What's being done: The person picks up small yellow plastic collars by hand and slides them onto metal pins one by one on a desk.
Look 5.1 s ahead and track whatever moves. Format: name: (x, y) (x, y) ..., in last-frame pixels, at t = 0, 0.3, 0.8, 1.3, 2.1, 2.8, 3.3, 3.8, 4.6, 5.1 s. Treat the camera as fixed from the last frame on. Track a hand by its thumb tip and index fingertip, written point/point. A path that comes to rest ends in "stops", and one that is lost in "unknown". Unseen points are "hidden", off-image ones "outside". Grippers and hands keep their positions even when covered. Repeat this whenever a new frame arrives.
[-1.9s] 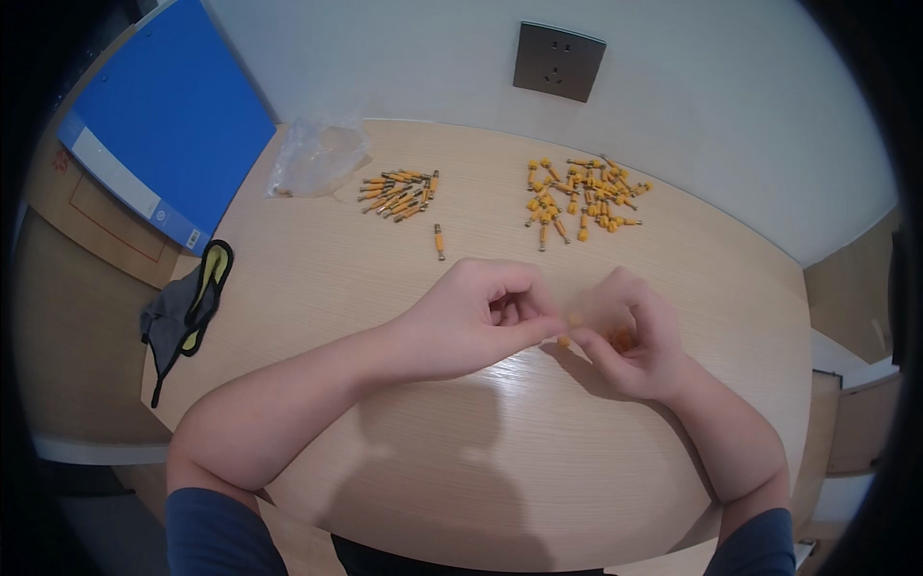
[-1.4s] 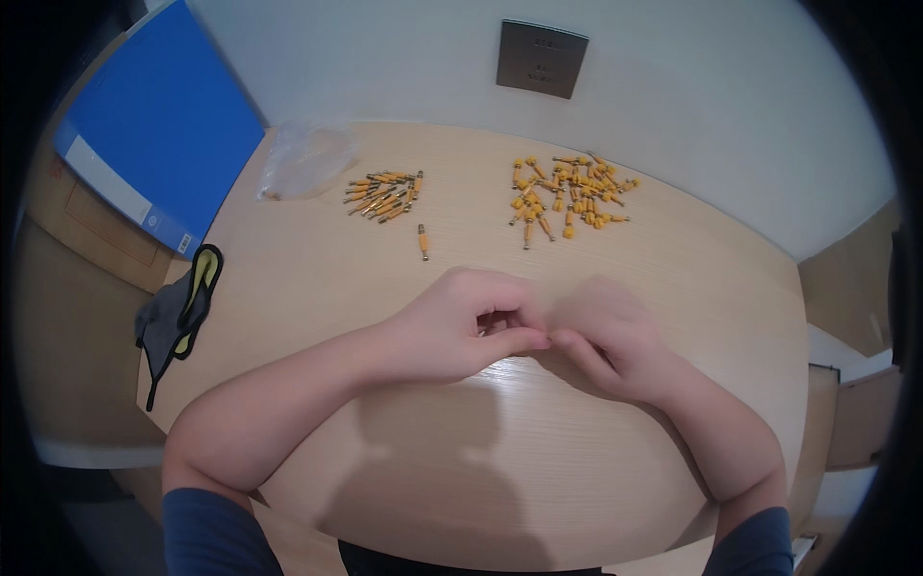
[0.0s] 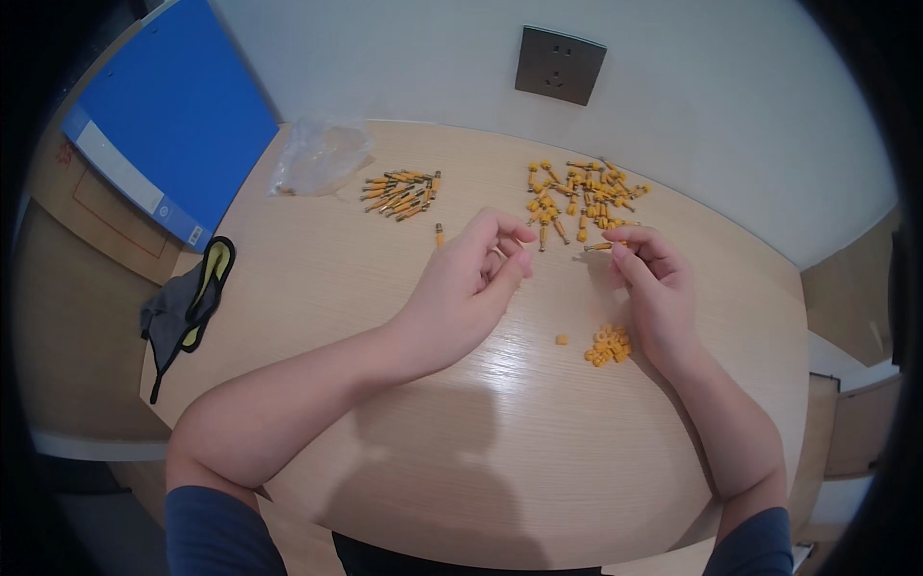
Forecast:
metal pin with yellow sleeve: (440, 238) (446, 238) (456, 239) (521, 260) (547, 294) (551, 301) (554, 307) hidden hidden hidden
left hand: (524, 261)/(534, 250) (468, 251)/(481, 225) (462, 274)/(475, 254) (515, 269)/(522, 228) (543, 307)/(549, 292) (547, 324)/(548, 316) (547, 321)/(548, 312) (545, 318)/(546, 311) (550, 329)/(549, 320) (550, 327)/(547, 320)
right hand: (613, 253)/(605, 238) (597, 261)/(586, 239) (574, 353)/(568, 334) (560, 328)/(566, 320) (569, 304)/(568, 288) (575, 314)/(580, 314) (584, 315)/(594, 267) (575, 307)/(589, 271) (565, 323)/(577, 315) (558, 333)/(571, 326)

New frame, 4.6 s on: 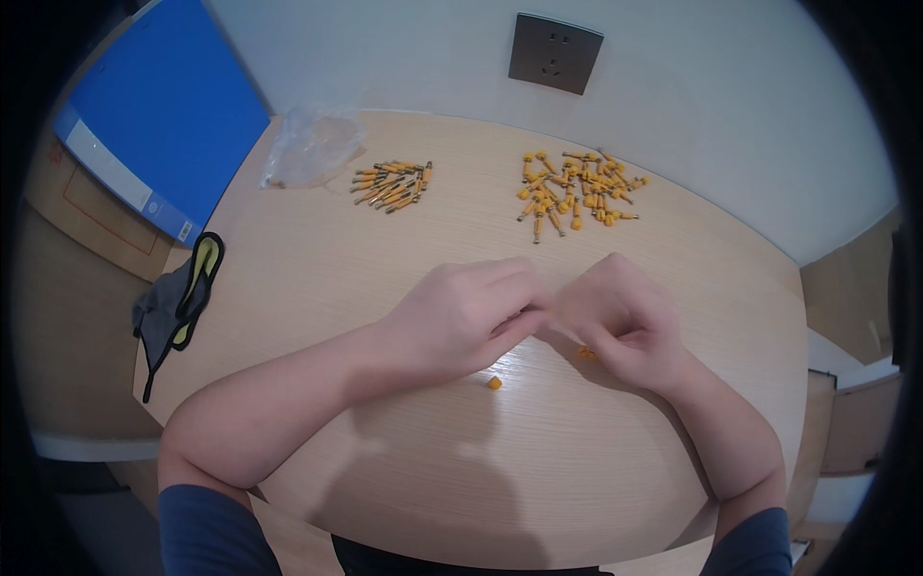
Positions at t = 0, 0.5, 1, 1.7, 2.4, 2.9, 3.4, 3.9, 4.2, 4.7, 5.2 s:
small yellow plastic collar: (495, 383) (495, 383) (495, 383) (495, 384) (543, 392) hidden hidden hidden hidden hidden hidden
metal pin with yellow sleeve: hidden hidden hidden hidden hidden hidden hidden hidden (484, 240) (513, 259) (547, 281)
left hand: (545, 325)/(544, 316) (545, 323)/(542, 316) (501, 267)/(507, 232) (469, 257)/(486, 236) (433, 226)/(446, 206) (439, 231)/(455, 211) (441, 250)/(459, 225) (509, 270)/(514, 233) (488, 245)/(482, 215) (470, 226)/(474, 207) (533, 279)/(535, 270)
right hand: (561, 319)/(573, 310) (553, 329)/(567, 322) (605, 254)/(599, 233) (546, 386)/(519, 366) (552, 397)/(535, 393) (600, 260)/(599, 256) (598, 262)/(596, 259) (599, 260)/(597, 259) (599, 262)/(597, 259) (597, 262)/(595, 261) (583, 282)/(588, 272)

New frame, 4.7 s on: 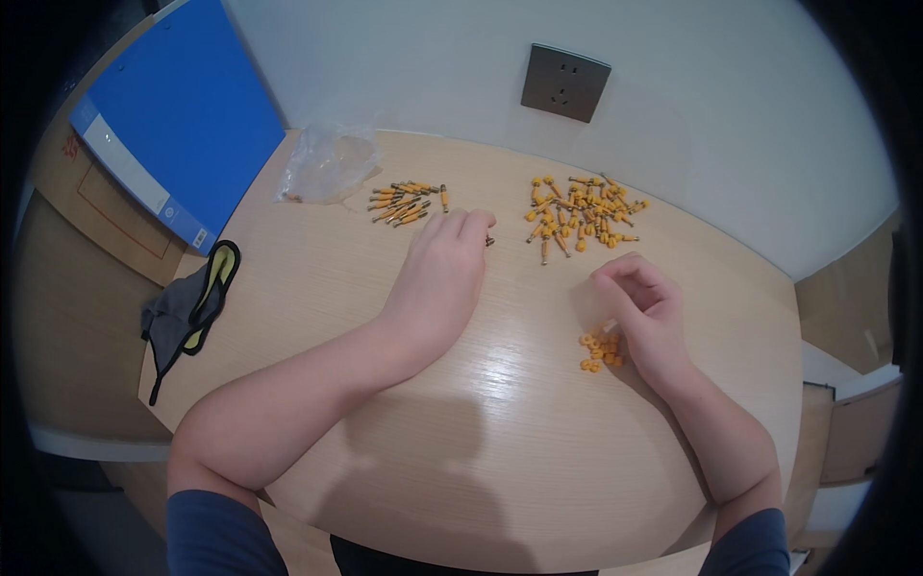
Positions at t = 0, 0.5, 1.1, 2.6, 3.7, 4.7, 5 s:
metal pin with yellow sleeve: (522, 278) (554, 299) (559, 308) hidden hidden hidden (566, 335)
left hand: (482, 247)/(486, 229) (540, 297)/(543, 289) (547, 311)/(547, 305) (552, 329)/(548, 329) (555, 329)/(548, 328) (557, 339)/(551, 337) (556, 339)/(550, 340)
right hand: (599, 281)/(597, 280) (586, 300)/(591, 291) (575, 317)/(575, 302) (566, 331)/(574, 316) (577, 321)/(593, 317) (576, 336)/(581, 329) (569, 343)/(579, 333)

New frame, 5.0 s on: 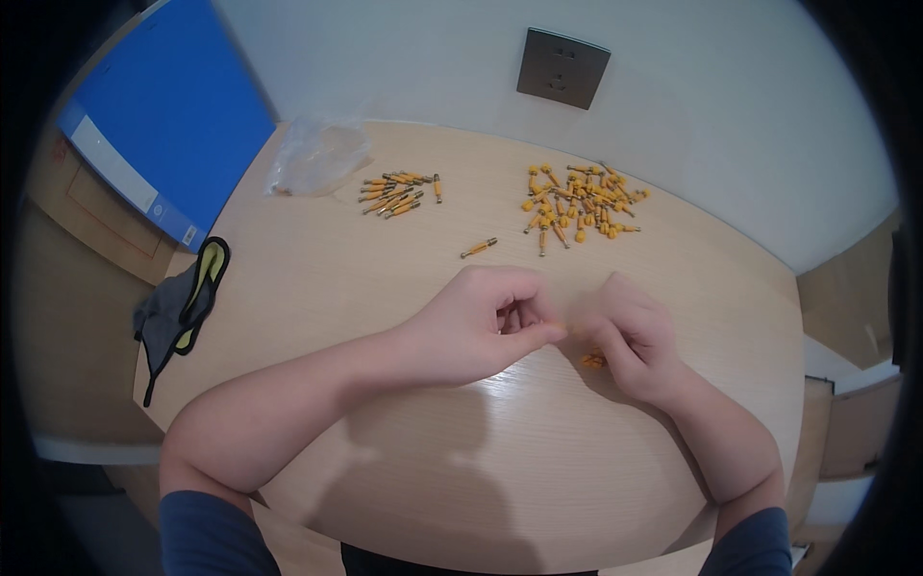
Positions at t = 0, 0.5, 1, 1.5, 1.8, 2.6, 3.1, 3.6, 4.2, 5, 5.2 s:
metal pin with yellow sleeve: (479, 248) (479, 248) (479, 248) (479, 248) (479, 248) hidden hidden (508, 261) (516, 264) (541, 300) (559, 307)
left hand: (554, 335)/(547, 335) (551, 330)/(545, 330) (552, 337)/(547, 337) (555, 339)/(547, 338) (552, 344)/(551, 333) (479, 275)/(498, 251) (496, 281)/(516, 255) (500, 265)/(505, 254) (506, 267)/(511, 254) (543, 309)/(550, 296) (550, 313)/(556, 315)
right hand: (567, 338)/(578, 328) (570, 335)/(579, 323) (573, 332)/(575, 330) (571, 334)/(571, 335) (575, 336)/(574, 339) (601, 274)/(588, 253) (584, 345)/(592, 313) (583, 330)/(596, 311) (581, 328)/(585, 315) (571, 314)/(582, 299) (569, 318)/(583, 304)

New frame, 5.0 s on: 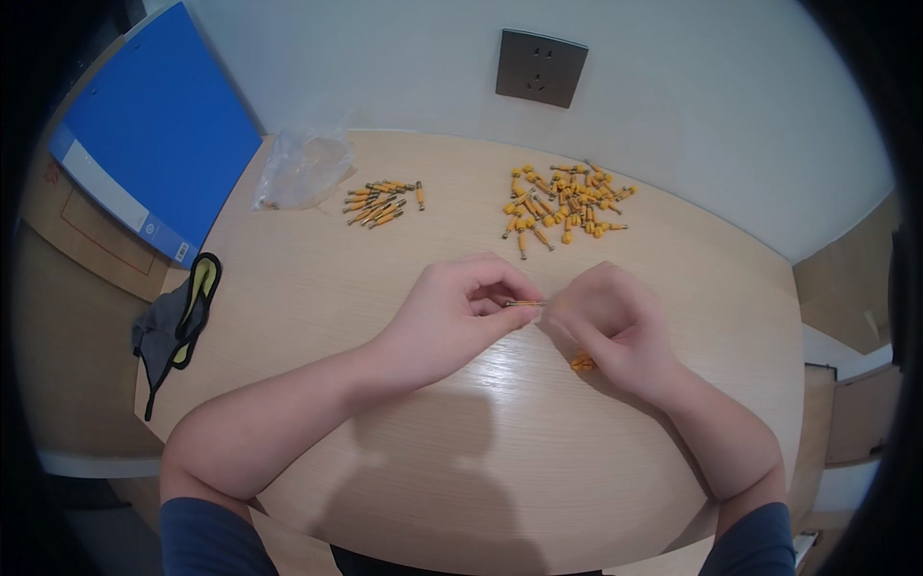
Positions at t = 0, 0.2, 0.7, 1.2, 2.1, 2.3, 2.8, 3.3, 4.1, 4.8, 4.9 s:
metal pin with yellow sleeve: (525, 304) (544, 310) hidden hidden hidden hidden hidden (545, 310) hidden hidden hidden
small yellow plastic collar: hidden (562, 315) hidden hidden (561, 320) (562, 318) (558, 312) (559, 311) hidden hidden (569, 286)
left hand: (529, 312)/(536, 299) (536, 316)/(543, 318) (534, 322)/(540, 322) (537, 333)/(542, 332) (540, 330)/(542, 332) (540, 329)/(542, 331) (539, 322)/(540, 324) (538, 318)/(539, 319) (542, 337)/(542, 341) (533, 340)/(541, 321) (526, 318)/(533, 291)
right hand: (558, 317)/(568, 301) (556, 320)/(570, 306) (552, 327)/(563, 312) (552, 335)/(562, 321) (561, 330)/(572, 312) (560, 326)/(568, 309) (564, 321)/(575, 310) (559, 338)/(566, 324) (559, 339)/(565, 337) (568, 324)/(562, 323) (581, 294)/(570, 286)

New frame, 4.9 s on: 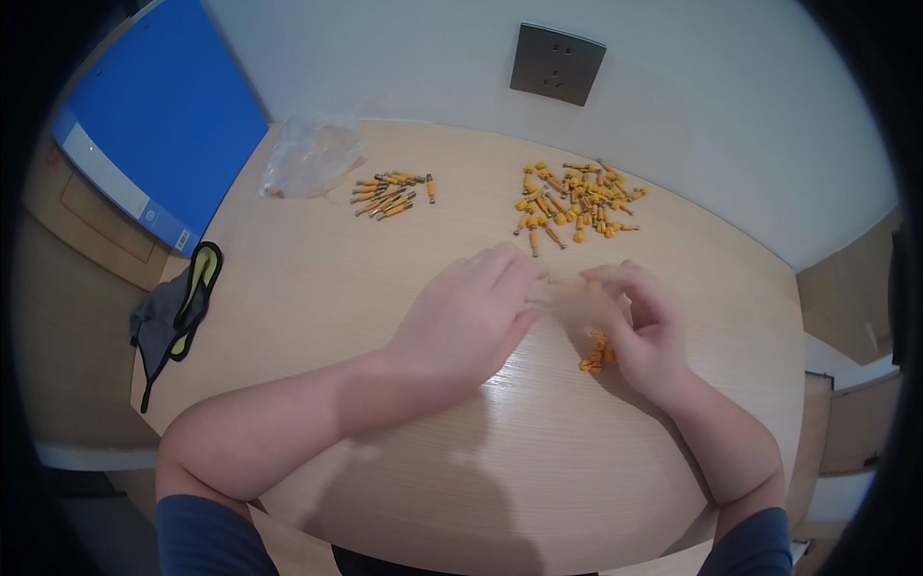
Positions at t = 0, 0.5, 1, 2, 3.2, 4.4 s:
metal pin with yellow sleeve: (431, 189) (430, 182) (453, 198) (525, 294) (551, 305) hidden
left hand: (536, 317)/(544, 290) (454, 238)/(453, 208) (463, 246)/(465, 213) (522, 299)/(544, 262) (543, 317)/(547, 318) (543, 329)/(546, 331)
right hand: (592, 294)/(581, 285) (593, 276)/(585, 243) (604, 312)/(597, 306) (574, 308)/(569, 297) (575, 313)/(571, 299) (570, 322)/(564, 310)

